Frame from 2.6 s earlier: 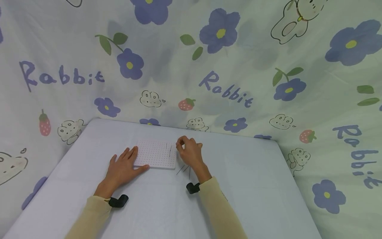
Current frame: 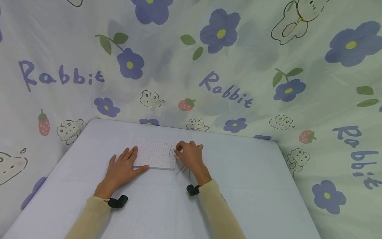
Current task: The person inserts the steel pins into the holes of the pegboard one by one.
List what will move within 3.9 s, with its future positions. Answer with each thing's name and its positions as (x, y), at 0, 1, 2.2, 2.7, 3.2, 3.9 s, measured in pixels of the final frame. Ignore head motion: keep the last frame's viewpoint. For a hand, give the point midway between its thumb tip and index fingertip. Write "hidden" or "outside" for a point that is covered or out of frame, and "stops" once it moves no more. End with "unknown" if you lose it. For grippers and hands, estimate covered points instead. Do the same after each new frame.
right hand: (169, 151) (188, 149) (194, 160) stops

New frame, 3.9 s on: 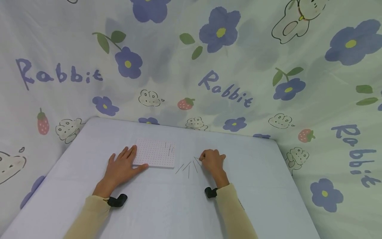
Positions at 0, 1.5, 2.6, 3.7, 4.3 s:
steel pin: (198, 158) (198, 147) (179, 145) (175, 150) (175, 151)
right hand: (196, 160) (194, 150) (173, 145) (168, 150) (168, 151)

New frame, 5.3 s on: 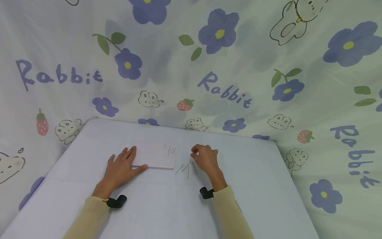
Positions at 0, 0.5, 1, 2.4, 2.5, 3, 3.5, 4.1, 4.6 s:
steel pin: (196, 163) (196, 163) (196, 163) (196, 162) (196, 162) (195, 162) (195, 162) (192, 157) (187, 149)
right hand: (185, 154) (189, 160) (190, 163) (191, 165) (191, 165) (192, 163) (192, 164) (188, 159) (181, 152)

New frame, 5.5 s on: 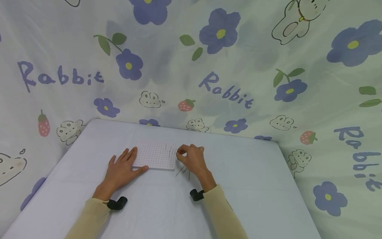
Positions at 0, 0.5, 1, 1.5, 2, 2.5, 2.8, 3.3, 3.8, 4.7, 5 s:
right hand: (170, 154) (168, 156) (167, 157) (168, 157) (173, 155) (182, 155) (186, 158) (191, 164) (190, 168) (189, 171) (188, 172)

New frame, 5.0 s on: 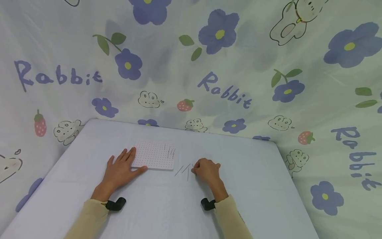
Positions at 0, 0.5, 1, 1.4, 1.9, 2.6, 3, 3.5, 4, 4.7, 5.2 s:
steel pin: (192, 169) (191, 169) (191, 169) (192, 170) (192, 165) (184, 154) (177, 155) (173, 157) stops
right hand: (187, 172) (188, 172) (188, 172) (190, 173) (190, 169) (178, 158) (171, 159) (166, 159) (166, 159) (166, 160) (170, 161)

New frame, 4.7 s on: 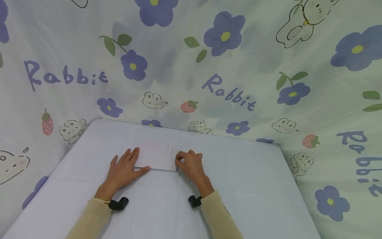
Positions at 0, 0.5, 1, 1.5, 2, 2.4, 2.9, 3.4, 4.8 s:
steel pin: (191, 175) (191, 175) (191, 175) (191, 175) (192, 175) (192, 176) (192, 177) (194, 169) (178, 150)
right hand: (169, 161) (173, 162) (184, 164) (184, 174) (185, 176) (186, 177) (187, 177) (188, 172) (172, 149)

